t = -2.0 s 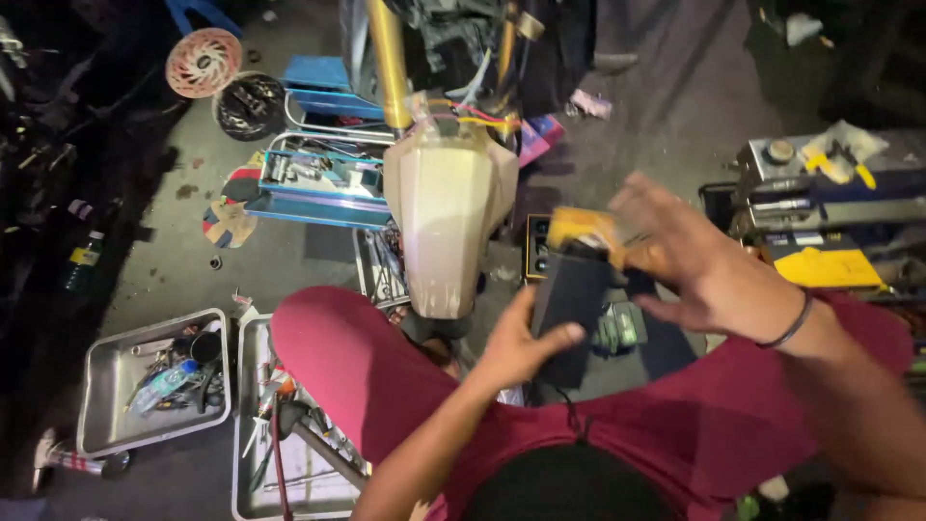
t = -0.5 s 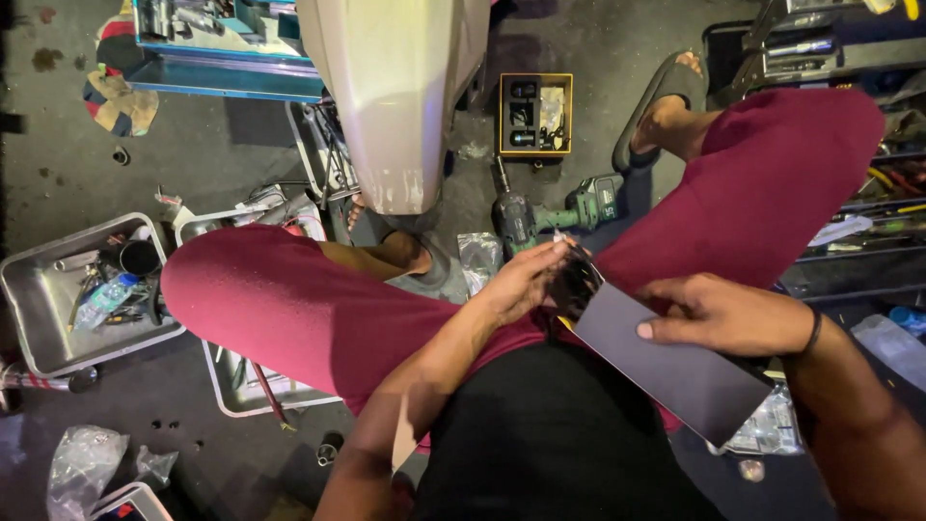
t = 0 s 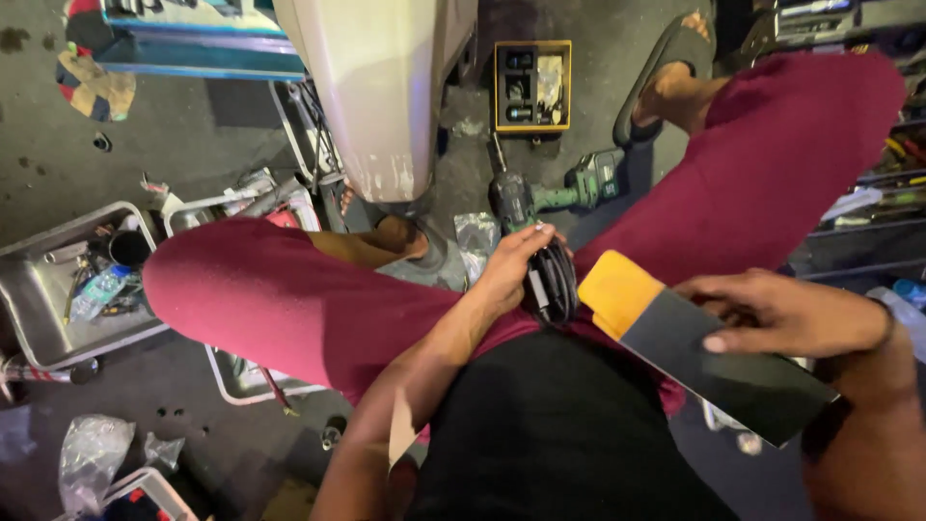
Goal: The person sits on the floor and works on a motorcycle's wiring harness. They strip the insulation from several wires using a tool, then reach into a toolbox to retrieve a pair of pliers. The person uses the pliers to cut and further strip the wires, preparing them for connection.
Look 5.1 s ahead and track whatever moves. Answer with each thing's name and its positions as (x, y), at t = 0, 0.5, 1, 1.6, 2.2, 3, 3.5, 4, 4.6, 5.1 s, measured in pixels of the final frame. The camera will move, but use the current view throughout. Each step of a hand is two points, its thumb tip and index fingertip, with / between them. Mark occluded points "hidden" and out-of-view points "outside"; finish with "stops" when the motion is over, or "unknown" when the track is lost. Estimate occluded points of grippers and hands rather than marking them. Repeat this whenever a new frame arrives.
black carton with yellow flap: (709, 359) (624, 102) (612, 84) stops
black wiring harness with control module: (551, 281) (518, 236) (552, 190) (631, 108) (483, 107) (469, 322) hidden (775, 117) (695, 71) (720, 35)
left hand: (553, 229)/(560, 240) (500, 187)/(510, 200) (526, 127)/(539, 142) (545, 208)/(595, 226) (196, 260)/(276, 258) unknown
right hand: (700, 345)/(655, 311) (631, 93)/(646, 96) (566, 101)/(529, 123) (641, 83)/(586, 25) (555, 36)/outside (542, 232)/(427, 178) (683, 297)/(638, 54) (705, 177)/(700, 117) (658, 86)/(619, 40) (747, 92)/(680, 57)

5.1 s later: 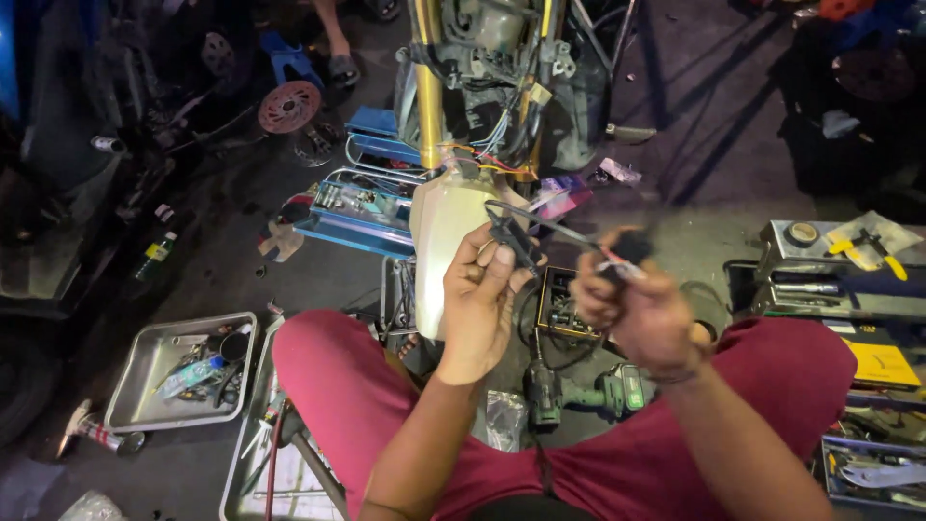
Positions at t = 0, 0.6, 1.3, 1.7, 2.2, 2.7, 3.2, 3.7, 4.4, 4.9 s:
black wiring harness with control module: (622, 253) (570, 266) (554, 278) (551, 282) (518, 373) (531, 411) (555, 448) (488, 448) outside (540, 439)
left hand: (503, 255)/(502, 233) (552, 271)/(548, 250) (569, 291)/(548, 256) (559, 292)/(544, 261) (512, 380)/(511, 355) (534, 424)/(528, 385) (547, 459)/(549, 413) (481, 471)/(492, 426) outside/(435, 483) (535, 439)/(546, 403)
right hand: (638, 282)/(603, 260) (552, 284)/(541, 250) (567, 294)/(546, 270) (556, 299)/(543, 266) (527, 398)/(511, 356) (556, 427)/(540, 445) (592, 478)/(560, 465) unknown

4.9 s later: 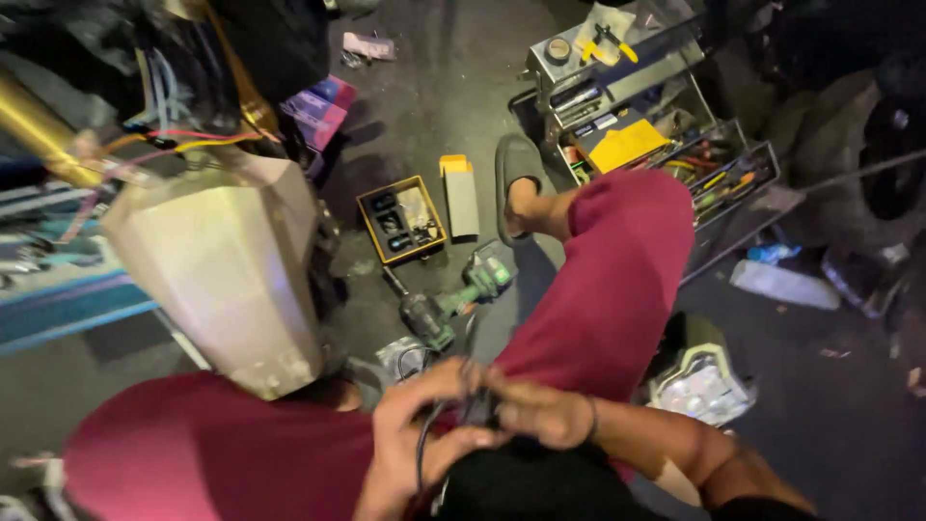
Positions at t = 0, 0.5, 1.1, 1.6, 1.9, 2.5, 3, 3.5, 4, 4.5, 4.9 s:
black wiring harness with control module: (480, 407) (652, 193) (648, 152) (500, 185) (464, 208) (452, 192) (433, 199) (438, 194) (435, 200) (430, 197) (428, 203)
roll of black electrical tape: (557, 51) (557, 51) (528, 90) (503, 274) (476, 294) (470, 275) (456, 287) stops
left hand: (490, 435)/(476, 386) (551, 88)/(551, 75) (531, 119)/(512, 75) (519, 303)/(511, 263) (485, 332)/(484, 318) (486, 319)/(484, 320) (472, 323)/(459, 310) (478, 315)/(484, 312) (480, 327)/(468, 318) (465, 332)/(463, 319) (464, 333)/(469, 303)
right hand: (511, 417)/(484, 382) (668, 195)/(624, 206) (665, 143)/(632, 151) (512, 187)/(482, 198) (473, 206)/(450, 217) (463, 194)/(439, 205) (442, 204)/(421, 217) (446, 201)/(425, 214) (442, 208)/(421, 222) (438, 206)/(422, 214) (434, 213)/(421, 222)

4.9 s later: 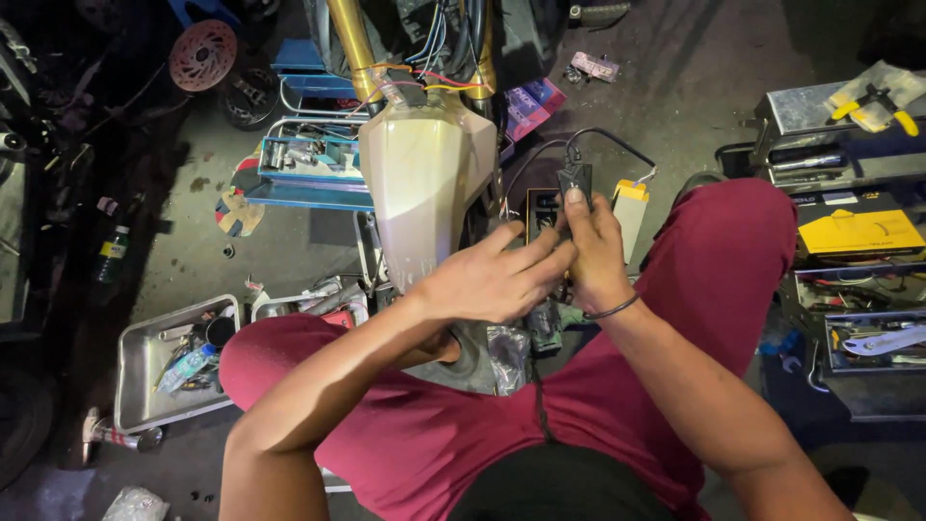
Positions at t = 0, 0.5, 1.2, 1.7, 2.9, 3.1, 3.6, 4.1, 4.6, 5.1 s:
black wiring harness with control module: (574, 185) (578, 183) (585, 179) (585, 178) (498, 256) (496, 258) (499, 253) (504, 259) (499, 284) (503, 284)
roll of black electrical tape: (566, 256) (568, 254) (568, 251) (545, 261) (445, 306) (446, 308) (446, 306) (468, 303) (480, 328) (487, 330)
left hand: (550, 279)/(567, 261) (546, 276)/(555, 266) (571, 299)/(552, 234) (521, 269)/(530, 272) (464, 274)/(478, 283) (456, 276)/(479, 285) (458, 275)/(459, 283) (468, 269)/(477, 273) (492, 305)/(501, 265) (495, 309)/(508, 271)
right hand: (575, 194)/(562, 202) (580, 189)/(562, 199) (588, 178)/(572, 202) (587, 188)/(567, 195) (503, 251)/(520, 282) (500, 256)/(533, 283) (505, 254)/(524, 274) (503, 265)/(524, 284) (513, 298)/(518, 296) (509, 304)/(515, 305)

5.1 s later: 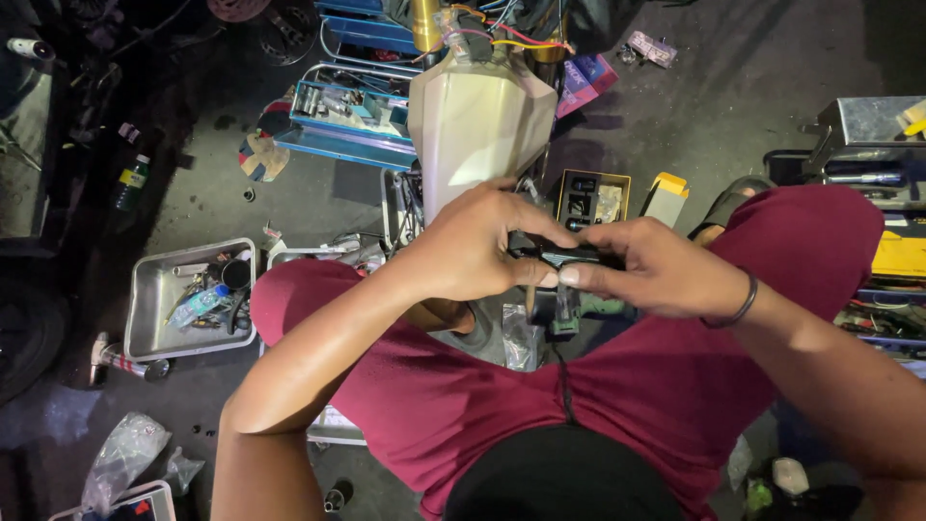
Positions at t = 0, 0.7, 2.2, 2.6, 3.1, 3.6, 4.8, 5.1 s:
black wiring harness with control module: (564, 258) (571, 261) (606, 229) (583, 243) (581, 268) (556, 284) (541, 280) (538, 280)
roll of black electrical tape: (541, 302) (544, 300) (547, 266) (533, 266) (569, 233) (554, 235) (585, 313) (588, 309)
left hand: (556, 281)/(575, 244) (559, 281)/(587, 251) (572, 279)/(562, 299) (556, 261)/(555, 269) (552, 278)/(550, 250) (546, 237)/(536, 227) (550, 316)/(542, 265) (549, 317)/(537, 270)
right hand: (567, 279)/(569, 281) (563, 281)/(554, 268) (617, 230)/(603, 237) (599, 244)/(588, 262) (570, 281)/(571, 277) (542, 298)/(555, 283) (579, 320)/(570, 271) (567, 313)/(563, 272)

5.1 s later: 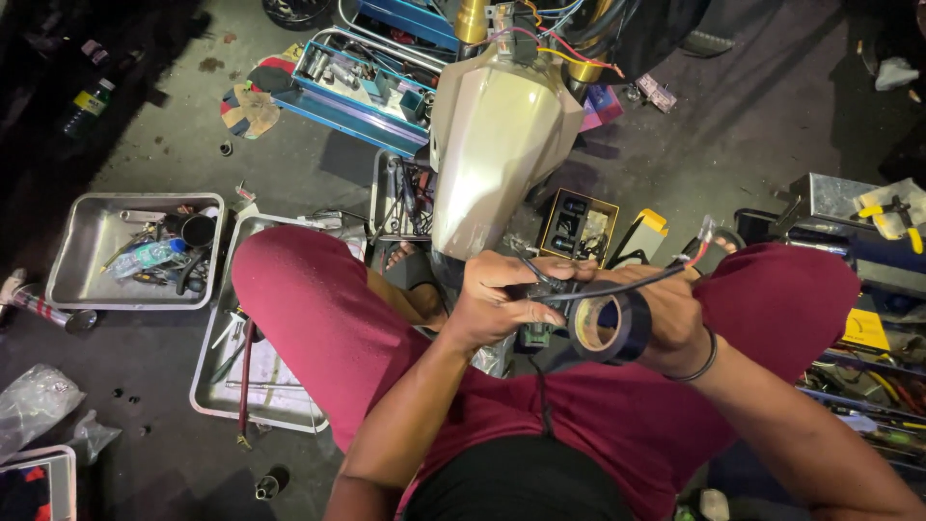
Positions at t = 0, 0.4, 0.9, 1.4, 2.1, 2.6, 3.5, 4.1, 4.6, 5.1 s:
black wiring harness with control module: (561, 288) (589, 262) (609, 261) (607, 249) (586, 265) (580, 269) (579, 265) (569, 276) (577, 263) (583, 280)
roll of black electrical tape: (608, 324) (605, 298) (554, 303) (541, 295) (536, 291) (535, 285) (538, 287) (530, 294) (540, 292) (541, 297)
left hand: (565, 326)/(564, 278) (559, 343)/(531, 306) (579, 322)/(553, 326) (562, 283)/(533, 329) (568, 276)/(550, 318) (574, 280)/(530, 325) (565, 278)/(536, 317) (561, 288)/(523, 322) (569, 286)/(538, 320) (575, 298)/(535, 328)
right hand: (587, 325)/(587, 284) (608, 305)/(597, 256) (600, 272)/(607, 237) (597, 259)/(609, 232) (588, 270)/(577, 276) (592, 280)/(587, 317) (578, 286)/(589, 268) (572, 293)/(581, 301) (596, 273)/(583, 304) (601, 263)/(621, 352)

